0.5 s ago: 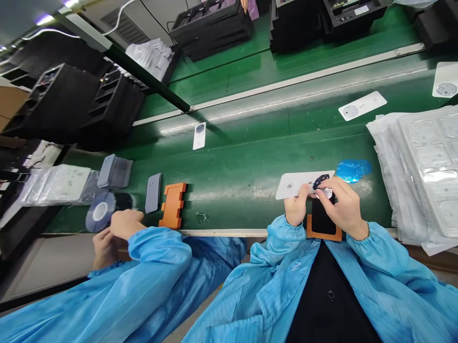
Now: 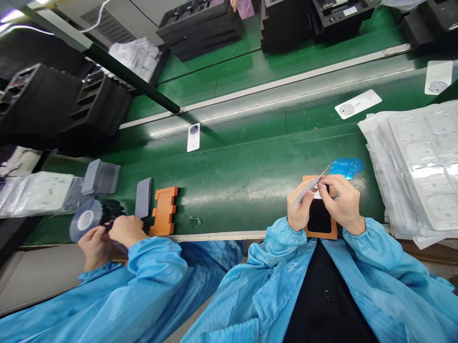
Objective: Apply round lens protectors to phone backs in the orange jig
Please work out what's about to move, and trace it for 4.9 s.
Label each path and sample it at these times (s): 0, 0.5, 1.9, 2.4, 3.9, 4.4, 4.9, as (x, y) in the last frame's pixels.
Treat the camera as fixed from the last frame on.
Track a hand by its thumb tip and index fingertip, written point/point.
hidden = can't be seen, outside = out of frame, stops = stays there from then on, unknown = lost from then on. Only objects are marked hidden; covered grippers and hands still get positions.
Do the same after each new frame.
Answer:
white phone back cover: (312, 186) (317, 188) (321, 205) (320, 204) hidden hidden (318, 195)
left hand: (310, 192)/(317, 181) (321, 198)/(322, 179) (311, 207)/(323, 195) (309, 201)/(316, 194) unknown
right hand: (323, 184)/(319, 186) (324, 182)/(320, 184) (337, 204)/(322, 199) (334, 200)/(320, 193) unknown

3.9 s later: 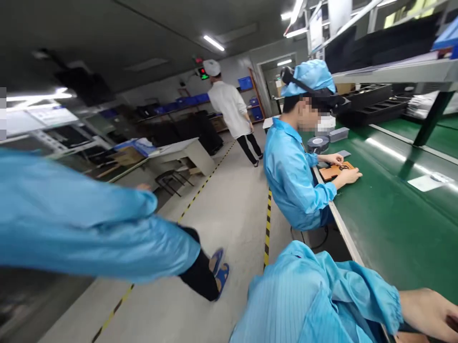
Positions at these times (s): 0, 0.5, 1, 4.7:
white phone back cover: (429, 182) (429, 182) (429, 182) (452, 261)

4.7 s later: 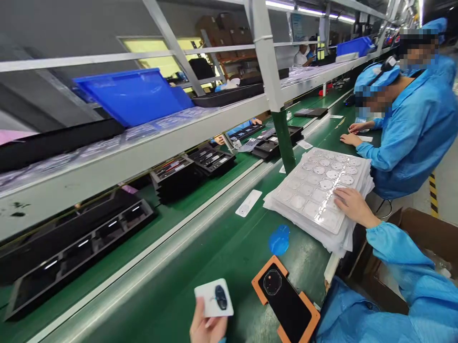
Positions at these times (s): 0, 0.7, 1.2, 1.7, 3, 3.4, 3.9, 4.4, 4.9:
white phone back cover: (214, 298) (219, 293) (222, 289) (223, 292) (220, 299) (250, 280) (255, 278) (262, 272) (235, 286)
round lens protector: hidden (343, 186) (341, 181) (298, 225) (264, 281) (272, 282) stops
right hand: (335, 199)/(332, 192) (346, 191)/(339, 187) (346, 187)/(337, 183) (297, 222)/(293, 216) (263, 298)/(260, 308) (268, 274)/(267, 275) (269, 263)/(270, 267) (270, 261)/(270, 265) (288, 234)/(291, 236)

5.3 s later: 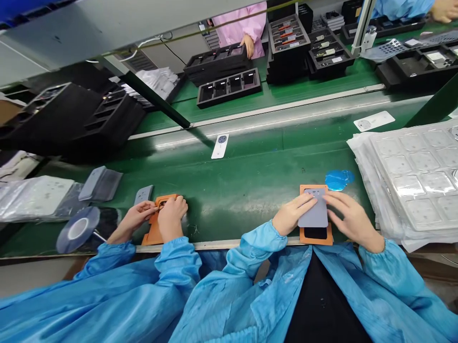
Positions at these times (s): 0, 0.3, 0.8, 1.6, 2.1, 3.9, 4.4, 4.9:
white phone back cover: (313, 209) (316, 212) (316, 213) (315, 210) (315, 210) (350, 127) stops
white phone back cover: (220, 146) (220, 146) (220, 146) (220, 146) (220, 146) hidden (257, 135) (260, 160)
right hand: (331, 209)/(323, 198) (331, 214)/(318, 206) (328, 209)/(315, 197) (328, 221)/(316, 202) (327, 210)/(314, 201) (388, 227)/(381, 218) outside outside

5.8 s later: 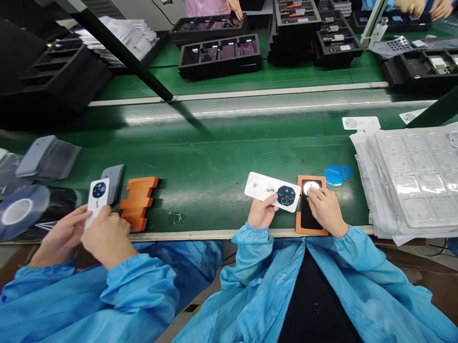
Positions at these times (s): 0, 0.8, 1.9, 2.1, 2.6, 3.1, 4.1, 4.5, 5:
white phone back cover: (272, 191) (280, 193) (309, 198) (309, 200) (314, 200) (284, 178) (313, 203) stops
left hand: (277, 194)/(273, 185) (297, 194)/(285, 191) unknown
right hand: (311, 199)/(305, 193) (305, 207)/(297, 204) (321, 194)/(317, 193) (321, 194)/(317, 193) (322, 192)/(317, 193) (344, 176)/(347, 185) (324, 204)/(313, 196) (321, 206)/(312, 191) (328, 212)/(315, 204)

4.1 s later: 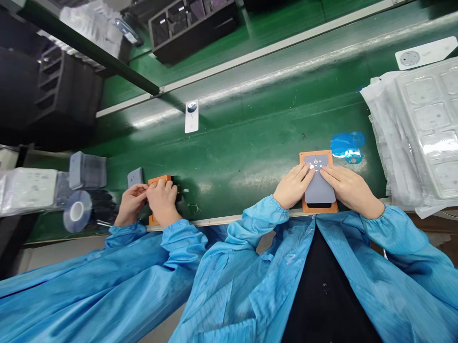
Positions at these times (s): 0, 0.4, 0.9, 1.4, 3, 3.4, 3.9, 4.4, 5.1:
white phone back cover: (318, 180) (318, 182) (320, 181) (362, 176) (345, 66) stops
round lens protector: hidden hidden hidden hidden outside (389, 142) (316, 167) stops
left hand: (306, 183)/(315, 172) (305, 185)/(314, 173) (308, 188)/(310, 166) (330, 186)/(325, 187) (307, 174)/(310, 152) (311, 177)/(313, 150) (312, 163)/(312, 150) (312, 165)/(312, 152) unknown
right hand: (330, 181)/(317, 173) (328, 183)/(316, 168) (335, 189)/(319, 182) (334, 186)/(338, 179) outside (395, 150)/(404, 141) (315, 157)/(326, 160) (318, 159)/(324, 160) (317, 160)/(322, 163)

